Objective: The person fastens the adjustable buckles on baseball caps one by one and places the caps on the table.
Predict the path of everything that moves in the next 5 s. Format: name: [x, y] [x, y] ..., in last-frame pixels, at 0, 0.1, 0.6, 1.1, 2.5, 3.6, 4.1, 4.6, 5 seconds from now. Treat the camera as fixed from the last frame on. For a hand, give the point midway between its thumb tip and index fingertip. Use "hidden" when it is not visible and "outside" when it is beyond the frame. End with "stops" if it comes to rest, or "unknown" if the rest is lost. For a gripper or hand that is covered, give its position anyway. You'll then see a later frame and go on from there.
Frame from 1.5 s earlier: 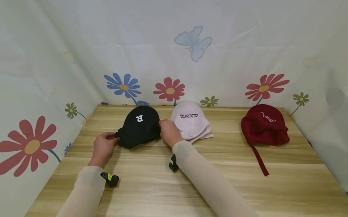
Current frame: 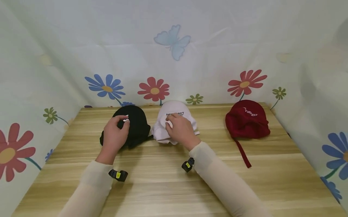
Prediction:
left hand: [126, 119] [131, 118] [153, 119] [168, 121] [203, 129] [220, 127] [228, 126] [229, 127] [230, 125]
right hand: [163, 121] [166, 122] [181, 123] [191, 124] [234, 127] [247, 132] [246, 133] [250, 135] [256, 136]

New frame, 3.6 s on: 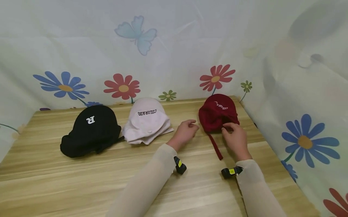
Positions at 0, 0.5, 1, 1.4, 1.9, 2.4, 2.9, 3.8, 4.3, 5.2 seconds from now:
dark red baseball cap: [218, 113] [218, 113] [218, 113] [219, 113] [220, 112] [221, 113] [216, 111] [211, 106] [210, 104] [207, 103]
left hand: [194, 123] [201, 122] [202, 122] [203, 120] [204, 116] [205, 116] [198, 112] [191, 110] [190, 110] [189, 113]
right hand: [218, 126] [218, 127] [222, 129] [227, 130] [220, 127] [218, 126] [219, 125] [220, 120] [219, 117] [216, 117]

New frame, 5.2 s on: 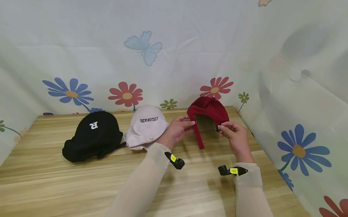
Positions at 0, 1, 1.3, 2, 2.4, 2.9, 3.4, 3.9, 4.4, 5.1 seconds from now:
dark red baseball cap: [208, 111] [207, 110] [207, 111] [205, 113] [203, 114] [203, 116] [201, 116] [199, 116] stops
right hand: [216, 125] [213, 126] [213, 126] [213, 127] [212, 129] [210, 131] [205, 133] [201, 134] stops

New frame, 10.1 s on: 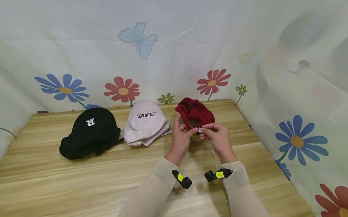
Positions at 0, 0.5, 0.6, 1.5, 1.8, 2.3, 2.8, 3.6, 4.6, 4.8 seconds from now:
left hand: [186, 120] [185, 119] [184, 119] [183, 120] [182, 121] [182, 121] [182, 120] [181, 119] [179, 116] [178, 117]

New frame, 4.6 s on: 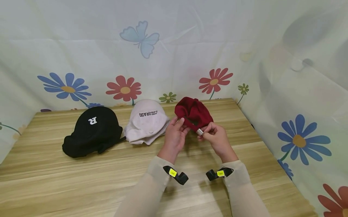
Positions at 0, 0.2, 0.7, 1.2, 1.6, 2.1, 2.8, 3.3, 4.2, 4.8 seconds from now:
left hand: [180, 115] [180, 116] [180, 117] [178, 117] [177, 117] [179, 117] [182, 119] [185, 121] stops

